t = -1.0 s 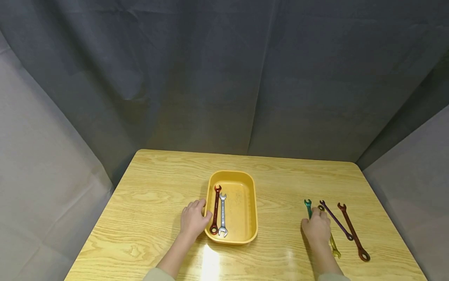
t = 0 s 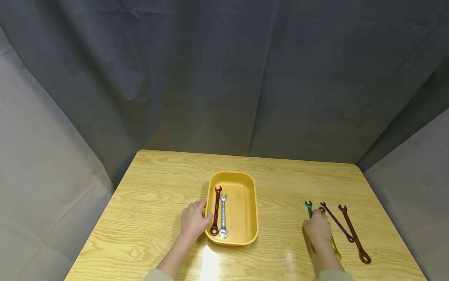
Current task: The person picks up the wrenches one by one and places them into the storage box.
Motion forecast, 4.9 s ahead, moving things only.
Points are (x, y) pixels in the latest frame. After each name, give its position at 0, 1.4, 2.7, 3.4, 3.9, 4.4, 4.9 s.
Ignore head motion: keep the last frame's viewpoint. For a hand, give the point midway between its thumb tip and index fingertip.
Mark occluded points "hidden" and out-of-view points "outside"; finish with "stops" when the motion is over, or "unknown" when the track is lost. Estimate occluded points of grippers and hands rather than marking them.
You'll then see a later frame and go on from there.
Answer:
green wrench: (312, 226) (312, 227) (302, 220) (290, 215) (283, 212) (276, 209) (267, 206)
right hand: (316, 215) (314, 217) (304, 208) (291, 203) (284, 201) (278, 198) (269, 196)

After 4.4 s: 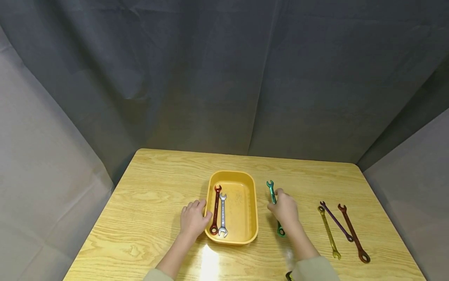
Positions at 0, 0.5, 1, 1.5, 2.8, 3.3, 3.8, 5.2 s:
green wrench: (276, 208) (267, 205) (259, 203) (251, 201) (236, 205) (233, 205) (231, 207) (230, 208)
right hand: (277, 197) (269, 195) (261, 193) (254, 192) (240, 198) (237, 199) stops

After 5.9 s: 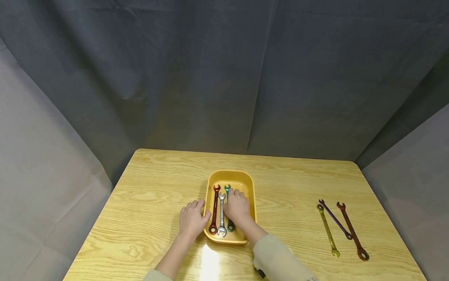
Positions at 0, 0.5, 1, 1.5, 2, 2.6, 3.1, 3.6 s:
right hand: (235, 197) (235, 197) (243, 194) (254, 194) (265, 193) (284, 192) (295, 193) (304, 198)

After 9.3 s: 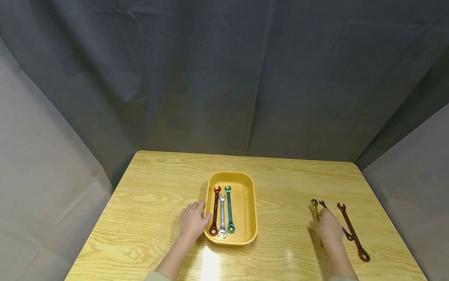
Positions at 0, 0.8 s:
gold wrench: (319, 224) (308, 217)
right hand: (319, 217) (309, 210)

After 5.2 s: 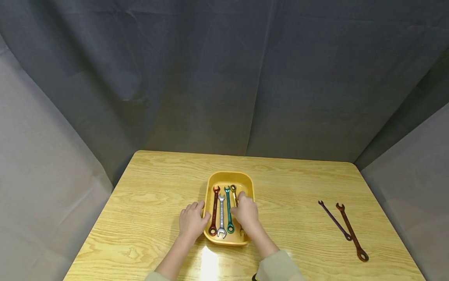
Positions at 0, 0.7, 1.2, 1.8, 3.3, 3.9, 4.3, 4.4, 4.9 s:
gold wrench: (239, 210) (237, 215) (236, 217) stops

